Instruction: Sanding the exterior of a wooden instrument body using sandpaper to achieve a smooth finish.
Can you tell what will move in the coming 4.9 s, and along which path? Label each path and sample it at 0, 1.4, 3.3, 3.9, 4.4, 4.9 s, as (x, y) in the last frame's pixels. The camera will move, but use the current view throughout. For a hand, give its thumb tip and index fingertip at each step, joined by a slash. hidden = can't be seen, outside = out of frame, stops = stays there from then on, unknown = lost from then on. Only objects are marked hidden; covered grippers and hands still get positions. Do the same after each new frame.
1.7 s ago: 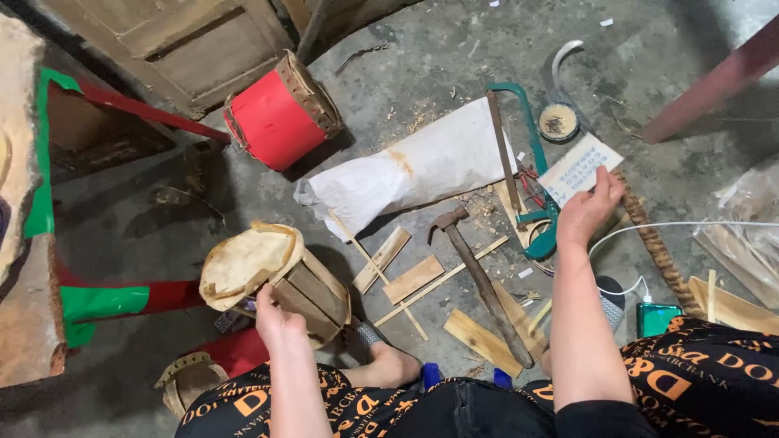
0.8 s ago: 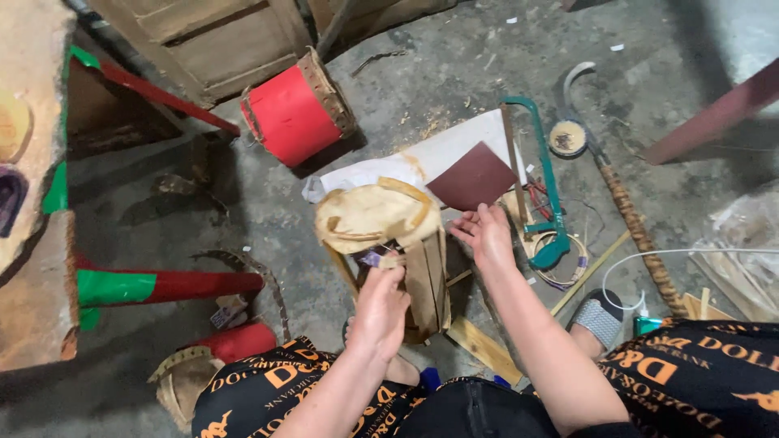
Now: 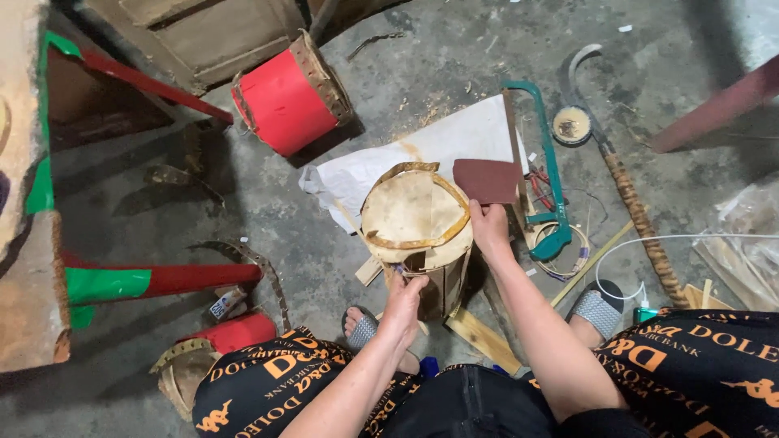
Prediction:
wooden stave drum with hide head: (419, 237) (401, 255) hidden hidden (421, 226) (411, 244)
dark red sandpaper sheet: (486, 181) (452, 191) hidden hidden hidden (476, 188)
left hand: (431, 276)/(417, 254) (428, 303)/(418, 284) outside (273, 429)/(243, 437) (425, 283)/(396, 238) (449, 276)/(449, 253)
right hand: (474, 205)/(473, 215) (444, 214)/(448, 215) unknown

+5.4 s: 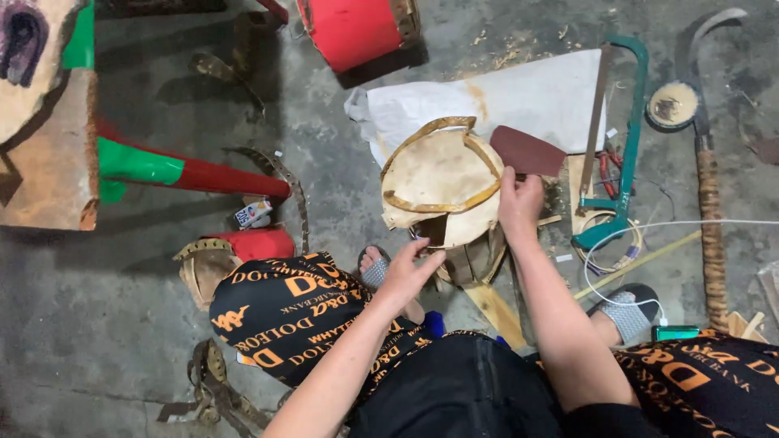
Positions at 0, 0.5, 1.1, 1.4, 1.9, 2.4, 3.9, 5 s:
wooden stave drum with hide head: (446, 201) (437, 200) (433, 190) (431, 193) (420, 195) (431, 206) (454, 211) (448, 216)
dark red sandpaper sheet: (527, 153) (520, 155) (516, 157) (513, 157) (557, 132) (472, 176) (486, 222) (510, 210)
left hand: (447, 253)/(430, 242) (461, 237)/(441, 214) (458, 223)/(441, 214) (465, 227)/(450, 226) (420, 183)/(407, 176) (432, 187)/(415, 193) (450, 198)/(435, 202) (477, 256)/(476, 248)
right hand: (510, 170)/(511, 174) (502, 173)/(505, 173) (495, 175)/(495, 173) (497, 172)/(499, 163) (559, 163)/(573, 149) (471, 200)/(470, 186) (480, 246)/(468, 220) (514, 227)/(509, 208)

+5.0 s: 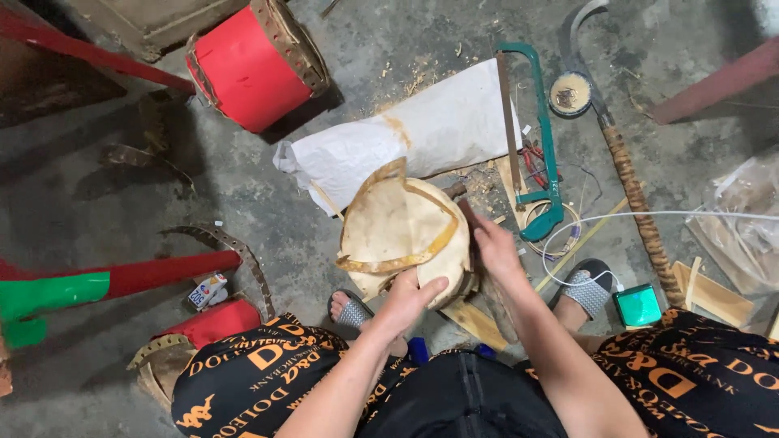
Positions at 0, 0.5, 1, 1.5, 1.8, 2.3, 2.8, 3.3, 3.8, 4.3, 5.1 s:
wooden stave drum with hide head: (409, 241) (399, 216) (400, 227) (396, 230) (395, 234) (397, 238) (395, 241) (395, 244) (404, 249) (397, 255) (401, 257)
dark red sandpaper sheet: (469, 215) (467, 190) (448, 199) (468, 210) (447, 207) (452, 202) (442, 210) (451, 212) (443, 197) (419, 202) (465, 200)
left hand: (446, 273)/(445, 264) (413, 250)/(414, 238) (407, 248)/(403, 234) (402, 253)/(398, 242) (405, 258)/(399, 248) (416, 273)/(413, 265) (404, 291)/(397, 294) (397, 298)/(393, 297) (423, 297)/(417, 297) (407, 312)/(397, 308) (392, 251)/(387, 228)
right hand: (477, 231)/(468, 214) (473, 208)/(468, 188) (447, 225)/(438, 211) (464, 237)/(456, 217) (449, 231)/(437, 215) (463, 216)/(455, 204) (454, 231)/(438, 216) (457, 234)/(439, 217) (456, 211)/(444, 196) (418, 235)/(418, 220) (456, 222)/(458, 221)

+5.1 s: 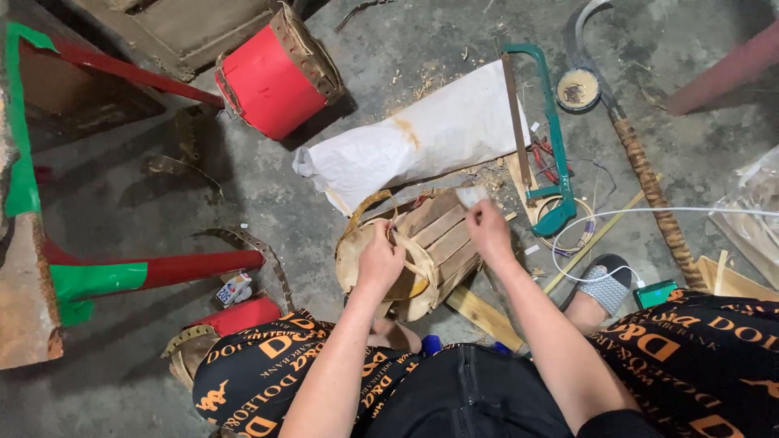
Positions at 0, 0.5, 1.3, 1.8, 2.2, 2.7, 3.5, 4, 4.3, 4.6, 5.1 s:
wooden stave drum with hide head: (409, 253) (406, 258) (409, 259) (405, 263) (394, 250) (400, 244) stops
dark red sandpaper sheet: (472, 198) (459, 213) (425, 220) (455, 212) (450, 209) (427, 228) (433, 226) (472, 212) (459, 219) (434, 234) (475, 219)
left hand: (399, 246)/(395, 226) (411, 237)/(396, 225) (416, 254)/(403, 247) (418, 257)/(405, 250) (414, 269)/(405, 258) (408, 265)/(397, 249) (404, 262)/(394, 249) (405, 257)/(394, 245) (395, 250)/(386, 238) stops
right hand: (464, 220)/(466, 219) (457, 233)/(449, 223) (430, 241)/(412, 226) (455, 237)/(442, 223) (453, 229)/(446, 215) (422, 251)/(415, 231) (427, 247)/(417, 222) (436, 241)/(431, 214) (447, 243)/(445, 215) (429, 261)/(419, 236) (441, 247)/(432, 225)

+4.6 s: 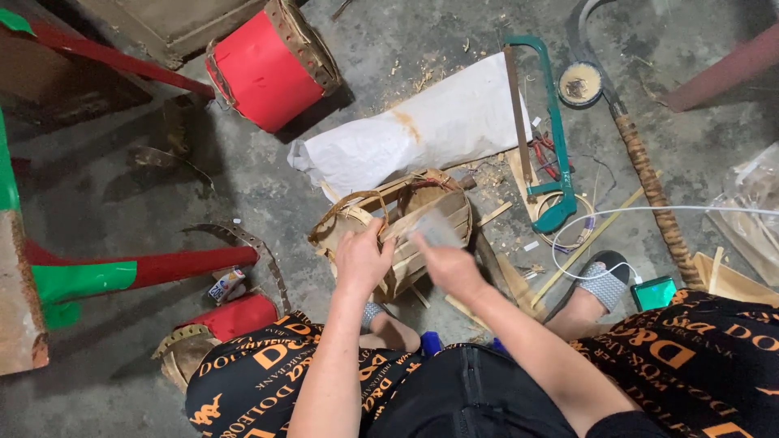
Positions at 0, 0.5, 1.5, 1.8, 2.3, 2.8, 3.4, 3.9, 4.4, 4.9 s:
wooden stave drum with hide head: (394, 236) (396, 237) (395, 237) (407, 228) (417, 234) (415, 236) (399, 230) (397, 231) (405, 226) (408, 210)
dark red sandpaper sheet: (435, 229) (477, 214) (485, 182) (475, 183) (453, 197) (443, 201) (474, 188) (470, 199) (490, 202) (491, 203)
left hand: (395, 243)/(386, 229) (398, 244)/(390, 231) (403, 256)/(394, 242) (413, 260)/(408, 252) (423, 271)/(422, 263) (424, 273)/(423, 262) (394, 242)/(386, 226) (399, 241)/(394, 227) (402, 231)/(379, 196) (412, 245)/(393, 227)
right hand: (429, 256)/(419, 231) (442, 242)/(433, 220) (478, 199)/(477, 181) (469, 203)/(467, 187) (451, 224)/(433, 204) (437, 224)/(425, 207) (466, 213)/(470, 196) (453, 225)/(443, 197) (472, 219)/(480, 199) (476, 219)/(480, 208)

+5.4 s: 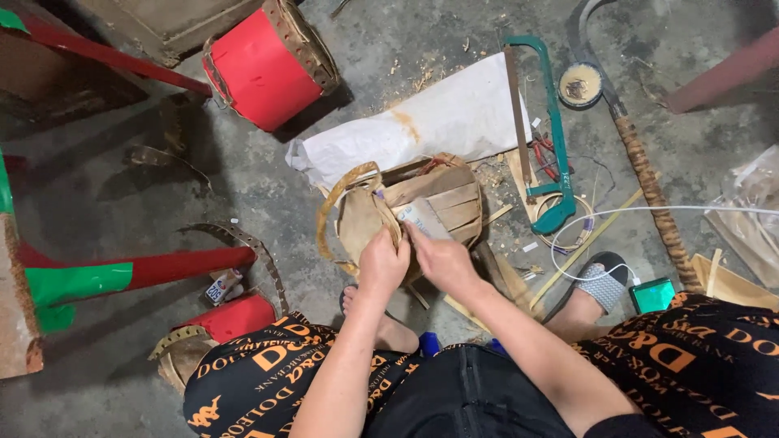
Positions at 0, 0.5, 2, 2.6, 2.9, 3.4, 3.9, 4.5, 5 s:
wooden stave drum with hide head: (409, 219) (406, 221) (403, 224) (405, 225) (405, 225) (384, 236) (355, 179) (349, 155) (339, 154)
dark red sandpaper sheet: (421, 219) (466, 198) (483, 199) (491, 208) (495, 211) (473, 183) (452, 135) (458, 129) (439, 212)
left hand: (407, 239)/(393, 238) (412, 240)/(398, 247) (384, 221)/(377, 233) (397, 223)/(385, 234) (392, 224)/(381, 231) (362, 219)/(352, 233) (323, 130)/(313, 156) (339, 156)/(312, 116) (328, 165)/(306, 137)
right hand: (418, 246)/(410, 223) (427, 230)/(412, 206) (478, 217)/(477, 213) (476, 215)/(482, 215) (472, 219)/(484, 214) (453, 198)/(461, 195) (428, 147)/(440, 149) (447, 133)/(453, 137) (437, 202)/(458, 200)

